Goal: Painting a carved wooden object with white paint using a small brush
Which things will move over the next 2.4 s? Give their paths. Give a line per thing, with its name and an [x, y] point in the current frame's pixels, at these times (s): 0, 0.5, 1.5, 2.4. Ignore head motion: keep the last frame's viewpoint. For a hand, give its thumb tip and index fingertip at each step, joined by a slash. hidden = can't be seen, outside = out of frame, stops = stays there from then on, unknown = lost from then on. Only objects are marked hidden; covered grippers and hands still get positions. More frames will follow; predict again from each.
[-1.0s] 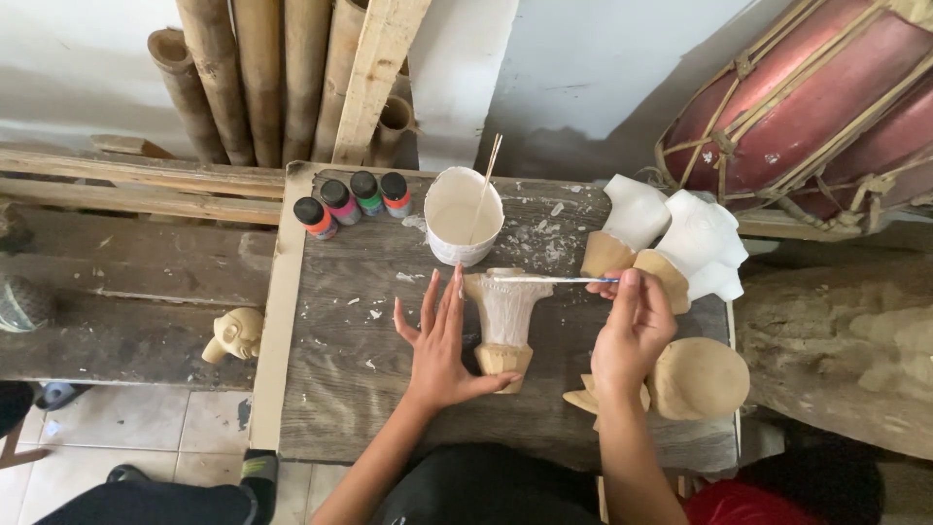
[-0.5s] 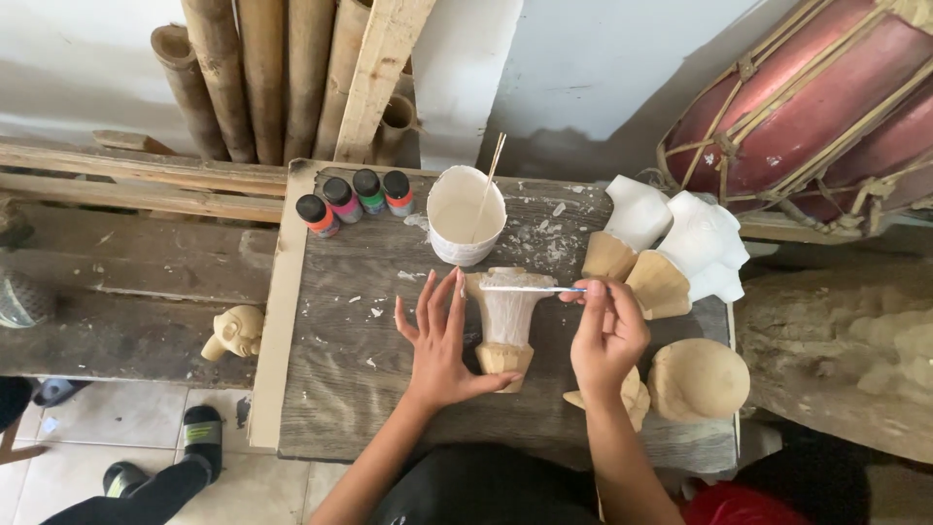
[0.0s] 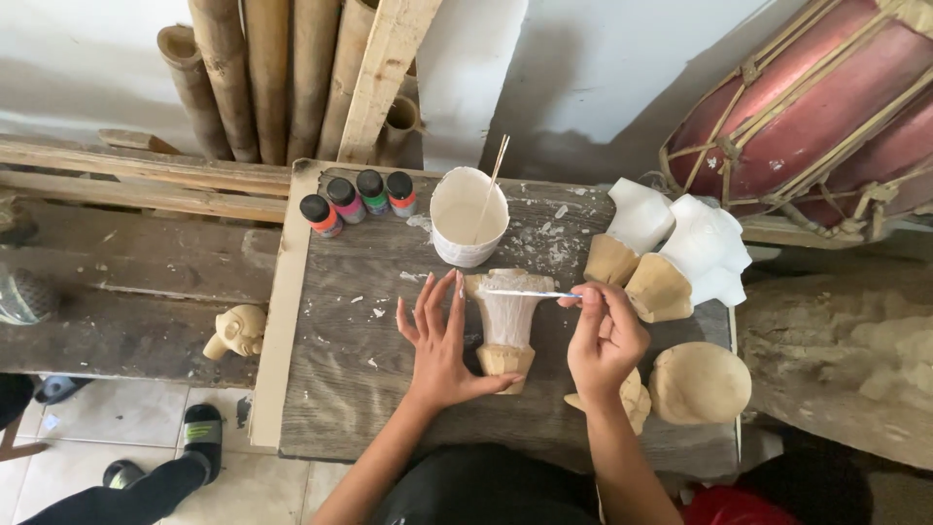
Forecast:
small paintbrush with blue handle: [539, 295] [526, 289] [537, 273] [536, 271]
left hand: [522, 380]/[462, 279] [521, 381]/[464, 279] [523, 384]/[468, 285] [524, 380]/[469, 297]
right hand: [592, 290]/[577, 290] [580, 284]/[565, 286] [586, 261]/[570, 262] [586, 257]/[571, 261]

